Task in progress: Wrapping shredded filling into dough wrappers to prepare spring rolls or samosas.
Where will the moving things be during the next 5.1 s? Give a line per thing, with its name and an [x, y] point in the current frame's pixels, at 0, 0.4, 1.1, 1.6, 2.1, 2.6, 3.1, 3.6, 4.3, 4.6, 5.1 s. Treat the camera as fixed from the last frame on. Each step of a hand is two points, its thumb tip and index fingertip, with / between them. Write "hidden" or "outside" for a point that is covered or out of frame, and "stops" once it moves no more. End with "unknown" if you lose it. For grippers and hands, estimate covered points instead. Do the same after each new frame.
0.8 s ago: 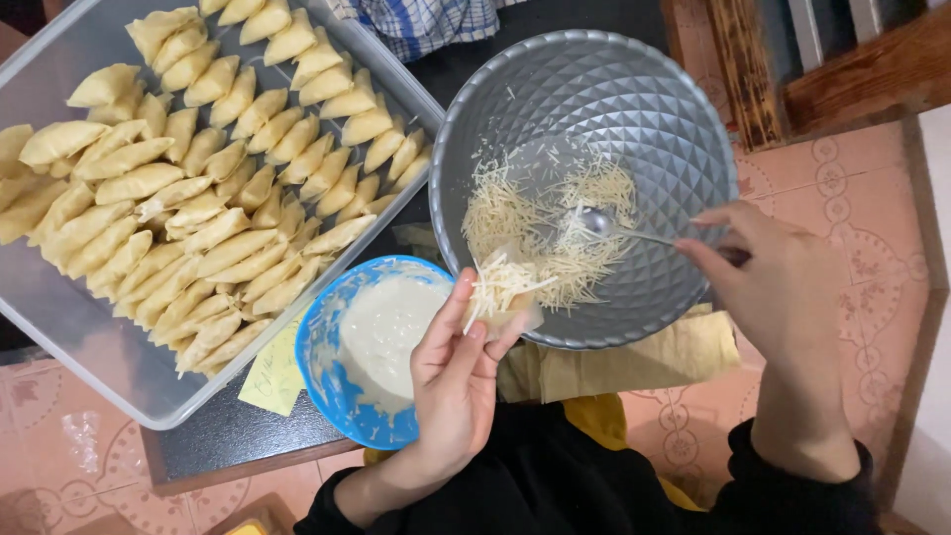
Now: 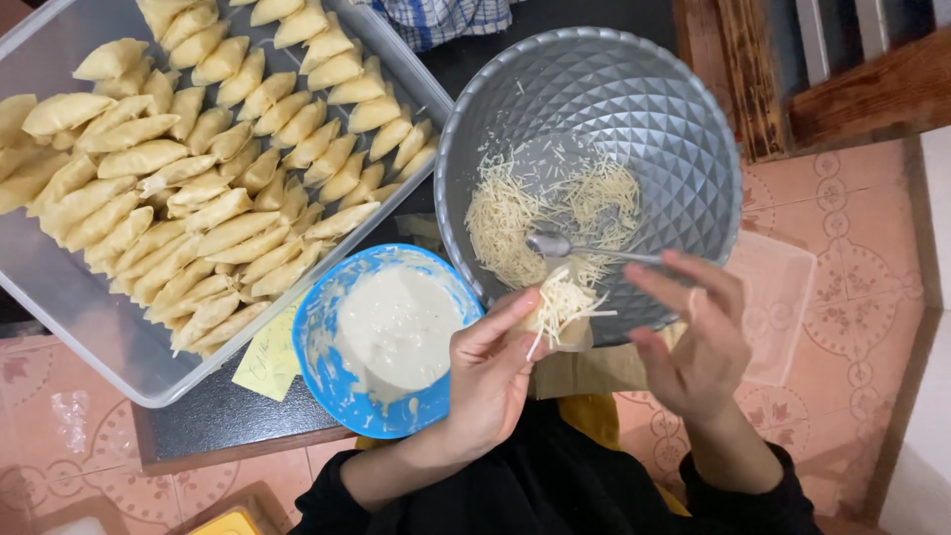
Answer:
metal spoon: [587, 250] [588, 195] stops
dough wrapper with shredded cheese filling: [562, 308] [563, 309] [576, 324] [572, 312] [557, 336] [624, 337] [555, 331] [594, 403] [598, 382] [547, 389] [366, 382]
left hand: [534, 339]/[534, 298] [540, 349]/[538, 305] [556, 353]/[556, 308] [550, 331]/[553, 298] [539, 337]/[558, 275] [556, 377]/[570, 359] [532, 350]/[543, 301] [564, 414]/[603, 408] [558, 378]/[581, 354] [504, 426]/[472, 318] [376, 401]/[364, 345]
right hand: [632, 333]/[679, 271] [577, 398]/[614, 340] [594, 408]/[621, 353] [643, 350]/[686, 251] [602, 380]/[621, 337] [626, 336]/[713, 314] [581, 380]/[647, 291] [636, 436]/[646, 298] [622, 353]/[657, 275] [593, 372]/[647, 325] [447, 351]/[425, 348]

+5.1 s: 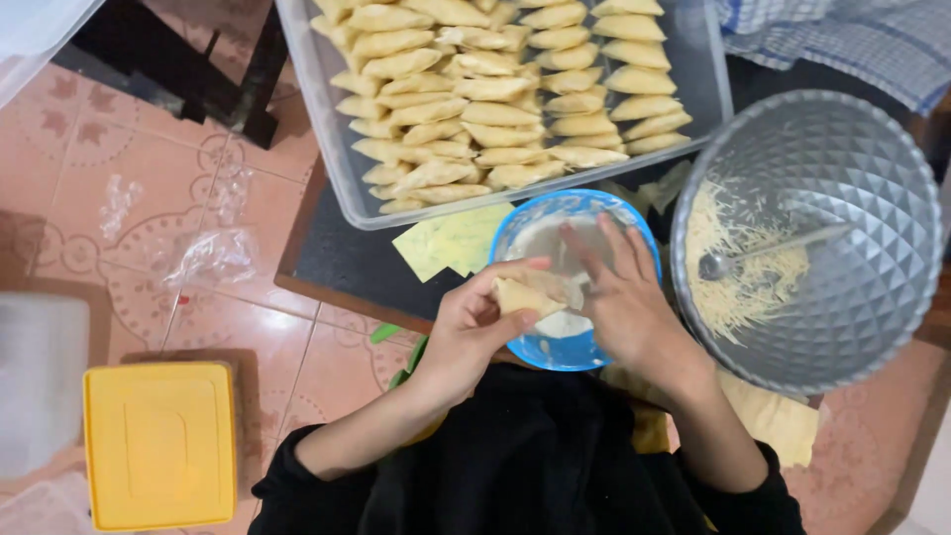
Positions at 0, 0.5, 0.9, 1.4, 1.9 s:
dough wrapper with shredded cheese filling: [532, 296] [531, 305] [531, 304] [538, 309] [575, 309]
left hand: [536, 317]/[545, 263] [533, 333]/[541, 261] [533, 328]/[541, 265] [540, 321]/[549, 257] [567, 299]/[558, 206]
right hand: [592, 307]/[571, 296] [633, 267]/[588, 245] [613, 311]/[567, 299] [598, 304]/[650, 271] [645, 381]/[716, 382]

